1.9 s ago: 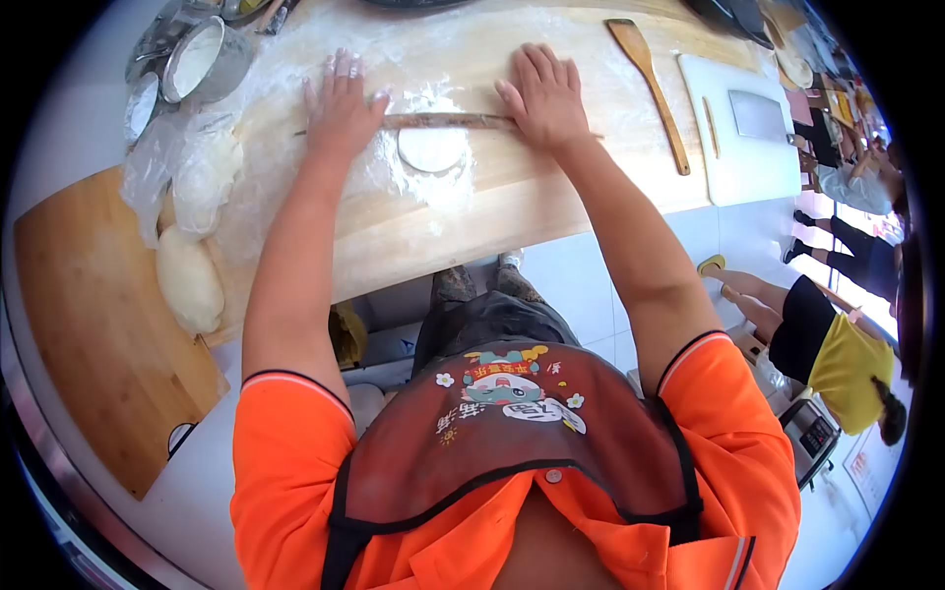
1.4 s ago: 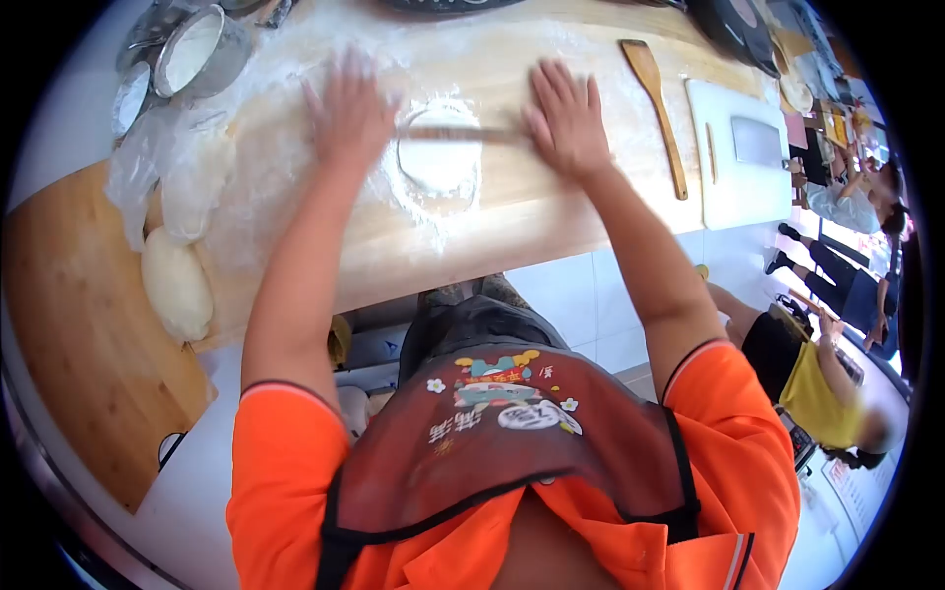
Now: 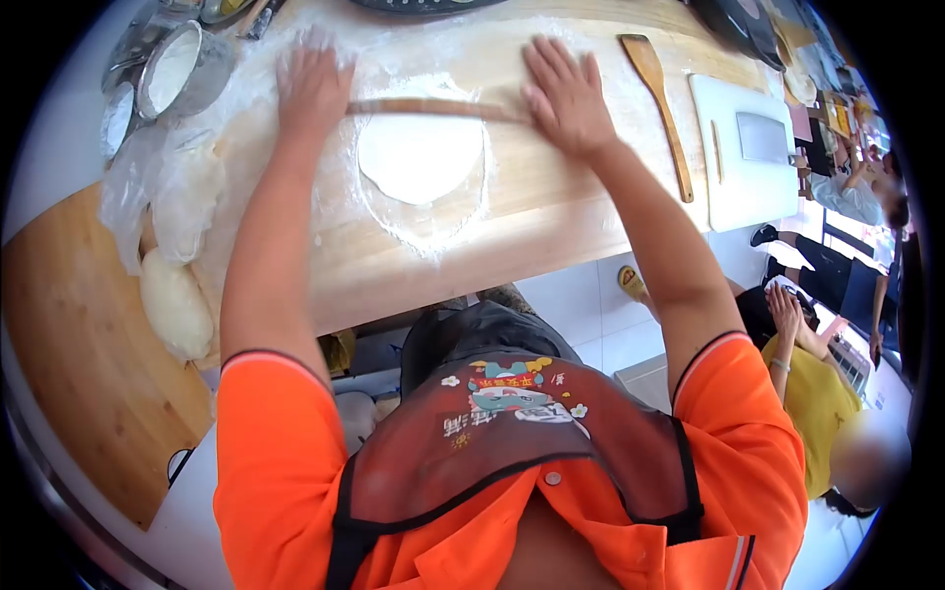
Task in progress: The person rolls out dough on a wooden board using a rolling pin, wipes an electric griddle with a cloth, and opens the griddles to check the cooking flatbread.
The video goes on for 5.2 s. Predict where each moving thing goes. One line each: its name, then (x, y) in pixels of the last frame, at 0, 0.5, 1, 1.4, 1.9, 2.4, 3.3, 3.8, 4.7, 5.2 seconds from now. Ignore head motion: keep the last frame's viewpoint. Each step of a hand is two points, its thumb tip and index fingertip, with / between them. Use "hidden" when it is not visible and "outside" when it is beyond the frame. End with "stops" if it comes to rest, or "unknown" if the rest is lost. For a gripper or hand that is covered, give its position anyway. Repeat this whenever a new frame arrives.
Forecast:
tapered wooden rolling pin: (440, 108) (453, 113) (451, 112) (436, 97) (432, 108) (603, 212) (658, 122) (536, 176) stops
round sheet of raw dough: (421, 152) (421, 152) (421, 152) (421, 152) (421, 152) (417, 131) (633, 82) (514, 112) stops
wooden spatula: (663, 109) (663, 109) (663, 109) (663, 109) (663, 109) (663, 109) (663, 109) (663, 109) outside outside
left hand: (346, 77)/(331, 43) (358, 80)/(345, 51) (358, 80)/(346, 49) (329, 61)/(314, 34) (322, 79)/(307, 48) (445, 193)/(451, 183) (548, 244)/(562, 183) (320, 165)/(306, 139) unknown
right hand: (524, 92)/(533, 47) (535, 109)/(549, 60) (539, 107)/(549, 60) (522, 87)/(524, 42) (507, 105)/(508, 48) (684, 272)/(683, 255) (694, 219)/(685, 206) (674, 204)/(692, 179) (748, 69)/(739, 37) outside

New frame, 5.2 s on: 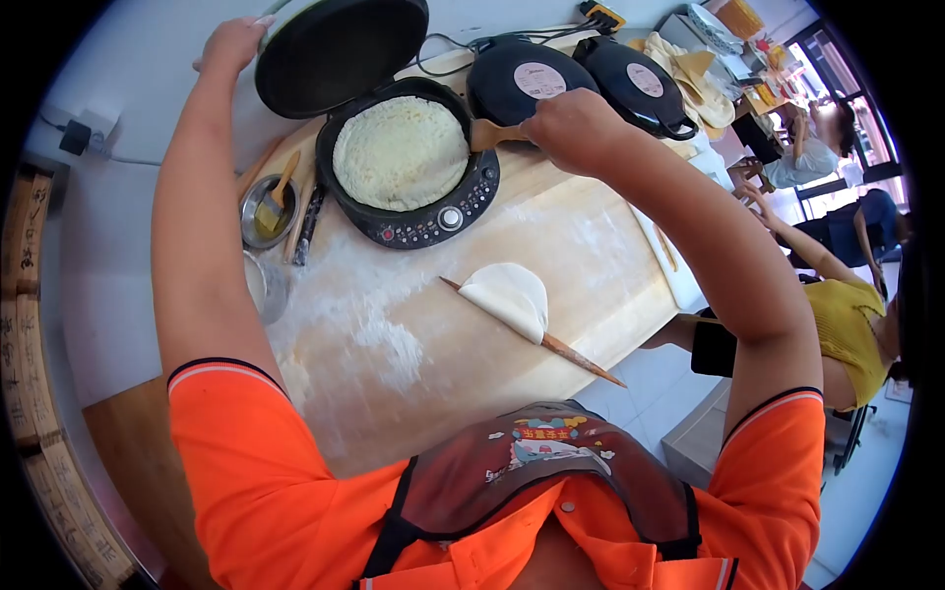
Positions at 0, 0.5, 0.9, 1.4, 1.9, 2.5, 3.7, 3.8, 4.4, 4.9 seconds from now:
tapered wooden rolling pin: (536, 335) (536, 335) (536, 335) (536, 335) (536, 335) (536, 335) (508, 374) (499, 396) (497, 406) (496, 377)
round sheet of raw dough: (508, 298) (508, 298) (508, 298) (508, 298) (508, 298) (508, 298) (493, 347) (488, 353) (487, 391) (523, 349)
wooden spatula: (517, 133) (489, 179) (450, 176) (643, 225) (716, 279) (604, 253) (614, 280) stops
mint green griddle lid: (343, 52) (334, 51) (333, 42) (321, 42) (340, 51) (424, 160) (421, 231) stops
cooked flatbread: (400, 152) (399, 151) (393, 146) (571, 145) (702, 219) (692, 220) stops
left hand: (265, 21)/(259, 24) (251, 20)/(252, 16) (243, 28)/(249, 29) (223, 35)/(232, 39) (241, 48)/(251, 45) (379, 217)/(382, 199) (503, 380)/(510, 347) (485, 416)/(491, 385) (494, 390)/(495, 360) (474, 364)/(457, 351)
right hand: (549, 136)/(541, 136) (533, 204)/(520, 183) (455, 188)/(457, 195) (645, 243)/(639, 246) (711, 314)/(705, 323) (629, 297)/(640, 280) (581, 406)/(566, 393) (584, 428)/(560, 415) (566, 448)/(557, 426) (549, 437)/(539, 412)

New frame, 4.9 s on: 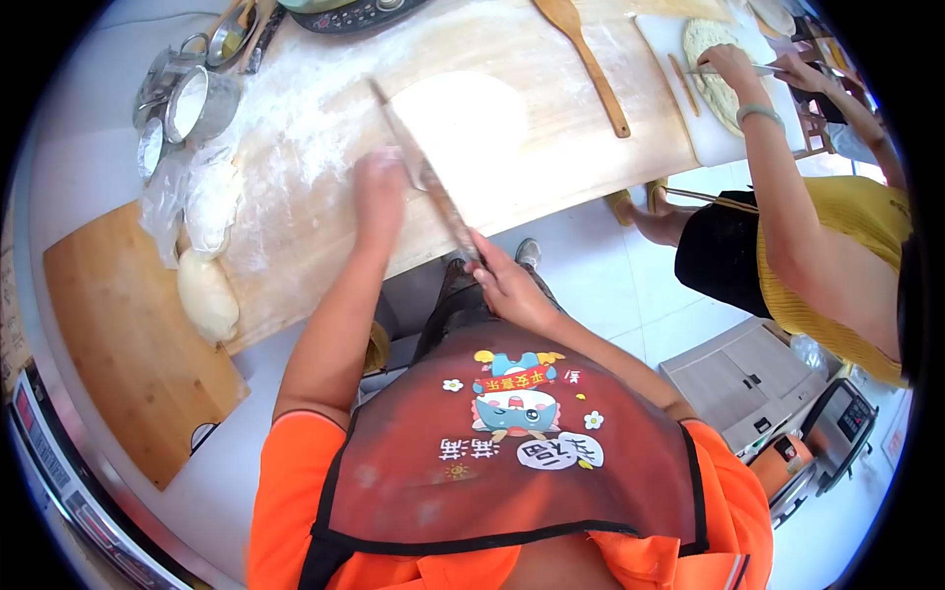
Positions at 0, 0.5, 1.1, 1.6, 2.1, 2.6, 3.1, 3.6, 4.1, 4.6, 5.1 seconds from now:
tapered wooden rolling pin: (433, 181) (480, 154) (439, 196) (500, 163) (497, 139) (465, 180) (469, 181) (425, 169) (483, 150) (448, 200) (456, 139)
round sheet of raw dough: (458, 136) (449, 122) (425, 156) (500, 105) (466, 113) (448, 136) (438, 149) (452, 127) (444, 115) (432, 145) (424, 158)
left hand: (400, 155)/(387, 144) (462, 142)/(461, 104) (407, 154)/(410, 114) (549, 153)/(533, 110) (394, 93)/(400, 89) (435, 167)/(438, 127) (509, 167)/(516, 123) (389, 154)/(390, 152) (477, 133)/(475, 95) (430, 206)/(432, 162) (392, 222)/(383, 226)
right hand: (488, 271)/(476, 231) (592, 206)/(561, 179) (507, 262)/(494, 232) (539, 277)/(539, 236) (608, 188)/(581, 161) (594, 225)/(558, 196) (556, 285)/(545, 239) (482, 265)/(474, 224) (602, 200)/(571, 171) (558, 240)/(541, 210) (579, 203)/(545, 169)

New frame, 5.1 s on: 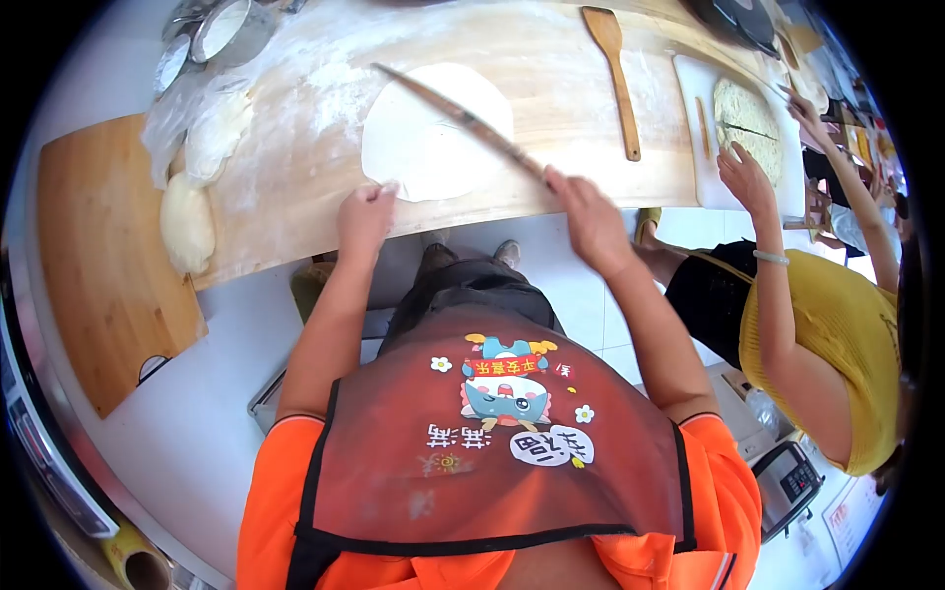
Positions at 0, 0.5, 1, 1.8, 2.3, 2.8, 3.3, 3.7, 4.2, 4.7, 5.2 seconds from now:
tapered wooden rolling pin: (472, 122) (477, 155) (431, 230) (454, 173) (560, 144) (483, 149) (549, 156) (549, 155) (543, 156) (549, 153) (548, 131)
round sheet of raw dough: (437, 133) (449, 121) (418, 166) (434, 157) (542, 99) (494, 120) (494, 127) (492, 126) stops
left hand: (390, 187)/(380, 190) (467, 79)/(455, 44) (404, 242)/(414, 212) (479, 108)/(473, 63) (642, 138)/(660, 100) (420, 84)/(426, 72) (475, 72)/(479, 69) (464, 62)/(462, 56) (321, 232)/(323, 222) (463, 166)/(462, 165) (381, 219)/(379, 213)
right hand: (576, 211)/(553, 170) (591, 202)/(565, 174) (533, 281)/(525, 261) (547, 244)/(540, 214) (594, 266)/(599, 226) (517, 263)/(521, 239) (562, 263)/(569, 240) (566, 260)/(573, 236) (571, 257)/(576, 233) (579, 256)/(584, 231) (607, 227)/(608, 198)

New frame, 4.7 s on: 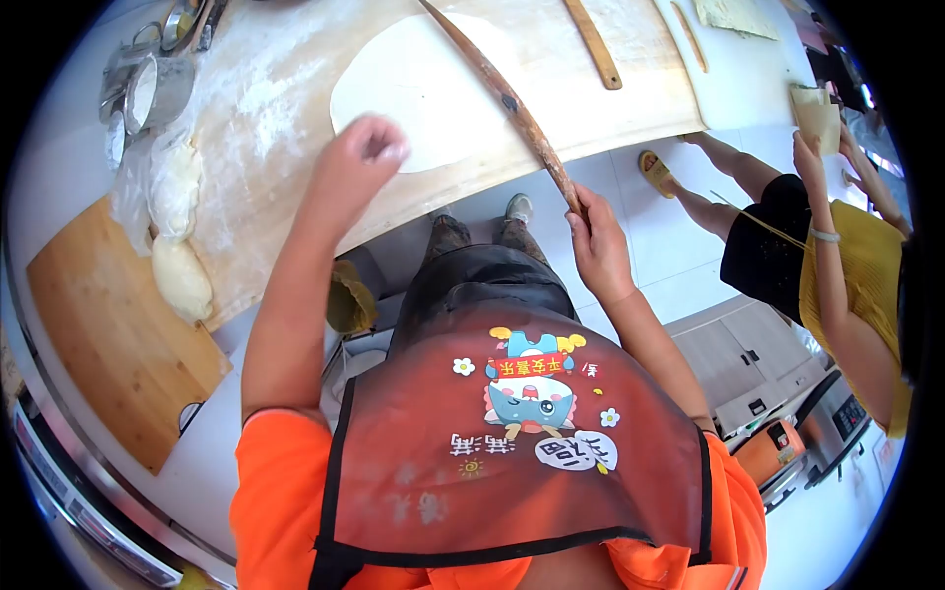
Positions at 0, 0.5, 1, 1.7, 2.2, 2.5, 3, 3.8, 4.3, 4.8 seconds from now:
tapered wooden rolling pin: (509, 103) (497, 80) (492, 88) (489, 90) (467, 87) (468, 97) (480, 59) (424, 202) (406, 151) (471, 112)
round sheet of raw dough: (425, 93) (425, 93) (425, 93) (425, 93) (425, 91) (435, 83) (424, 52) (401, 112) (391, 107) (476, 64)
left hand: (403, 153)/(403, 151) (342, 231)/(340, 223) (416, 98)/(416, 93) (316, 286)/(316, 277) (351, 159)/(342, 168) (333, 90)/(346, 91) (348, 96)/(308, 68) (374, 222)/(389, 167) (391, 136)/(400, 83) (493, 82)/(482, 36)
right hand: (574, 216)/(573, 186) (599, 175)/(591, 141) (590, 176)/(582, 145) (589, 173)/(580, 142) (605, 149)/(579, 118) (605, 147)/(580, 118) (599, 160)/(578, 146) (532, 269)/(506, 232) (489, 232)/(482, 194) (540, 236)/(539, 196)

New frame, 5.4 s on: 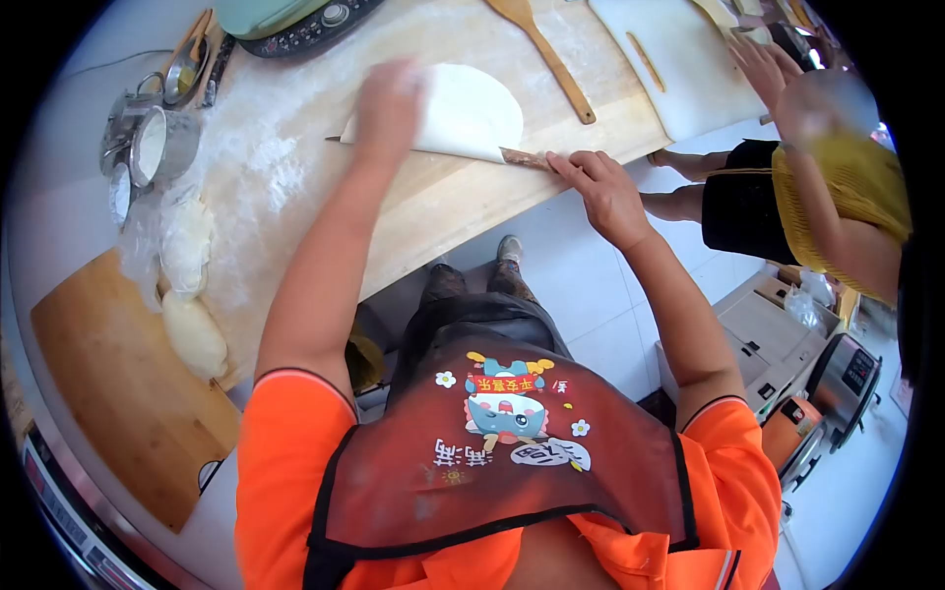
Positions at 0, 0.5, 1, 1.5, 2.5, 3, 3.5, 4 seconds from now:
tapered wooden rolling pin: (458, 149) (447, 144) (484, 145) (406, 175) (458, 165) (447, 218) (491, 111) (494, 123)
round sheet of raw dough: (447, 114) (443, 120) (453, 100) (435, 143) stops
left hand: (423, 80)/(408, 60) (442, 89)/(435, 57) (593, 124)/(601, 75) (343, 185)/(363, 191) (364, 233)/(356, 228) (404, 220)/(402, 172) (455, 52)/(451, 25) (333, 151)/(322, 151)
right hand: (589, 183)/(554, 158) (571, 200)/(532, 168) (562, 253)/(548, 215) (509, 252)/(485, 212) (584, 213)/(552, 193) (567, 256)/(545, 226) (595, 170)/(580, 138) (591, 207)/(580, 174)

